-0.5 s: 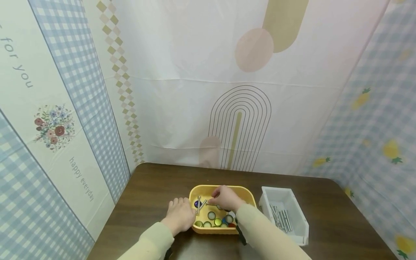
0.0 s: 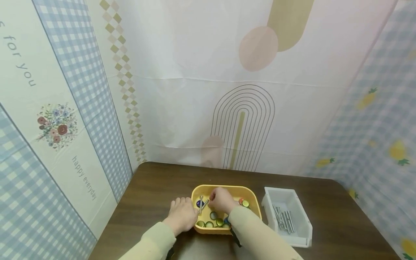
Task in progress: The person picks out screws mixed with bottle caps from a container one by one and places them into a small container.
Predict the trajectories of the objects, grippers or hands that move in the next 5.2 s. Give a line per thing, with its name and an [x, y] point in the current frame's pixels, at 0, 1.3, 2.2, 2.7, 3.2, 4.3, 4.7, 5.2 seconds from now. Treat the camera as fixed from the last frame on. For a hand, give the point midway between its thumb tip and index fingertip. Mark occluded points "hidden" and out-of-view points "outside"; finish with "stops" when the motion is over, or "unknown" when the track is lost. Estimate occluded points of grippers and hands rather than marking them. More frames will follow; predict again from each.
silver metal screw: hidden [214, 202] [214, 198] [227, 193] [246, 192] [278, 204] [278, 207] hidden
right hand: [212, 203] [217, 204] [216, 197] [229, 192] [246, 190] [280, 203] stops

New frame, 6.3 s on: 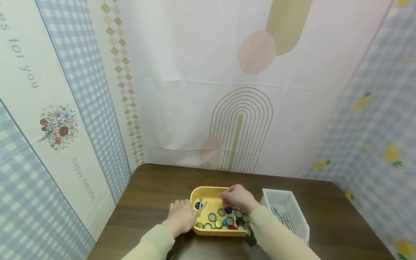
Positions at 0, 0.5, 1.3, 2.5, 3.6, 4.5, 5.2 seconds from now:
silver metal screw: [200, 206] [200, 206] [200, 206] [209, 206] [232, 199] [276, 199] [280, 207]
right hand: [222, 197] [207, 204] [204, 205] [212, 204] [233, 196] [276, 198] [281, 206]

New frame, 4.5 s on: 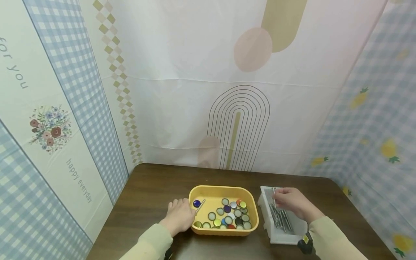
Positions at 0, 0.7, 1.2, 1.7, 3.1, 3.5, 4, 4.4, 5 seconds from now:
silver metal screw: [274, 197] [278, 205] hidden hidden hidden hidden hidden hidden hidden
right hand: [274, 196] [280, 204] [280, 205] [278, 201] [206, 203] [204, 205] [207, 205] stops

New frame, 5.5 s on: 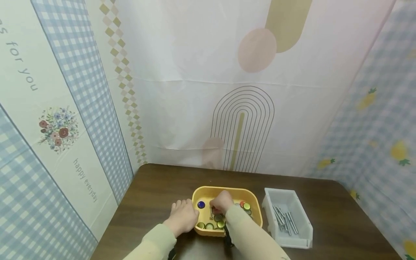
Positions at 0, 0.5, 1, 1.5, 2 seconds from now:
silver metal screw: [211, 210] [220, 201] [238, 199] [267, 200] hidden
right hand: [214, 206] [221, 199] [240, 194] [267, 196] unknown

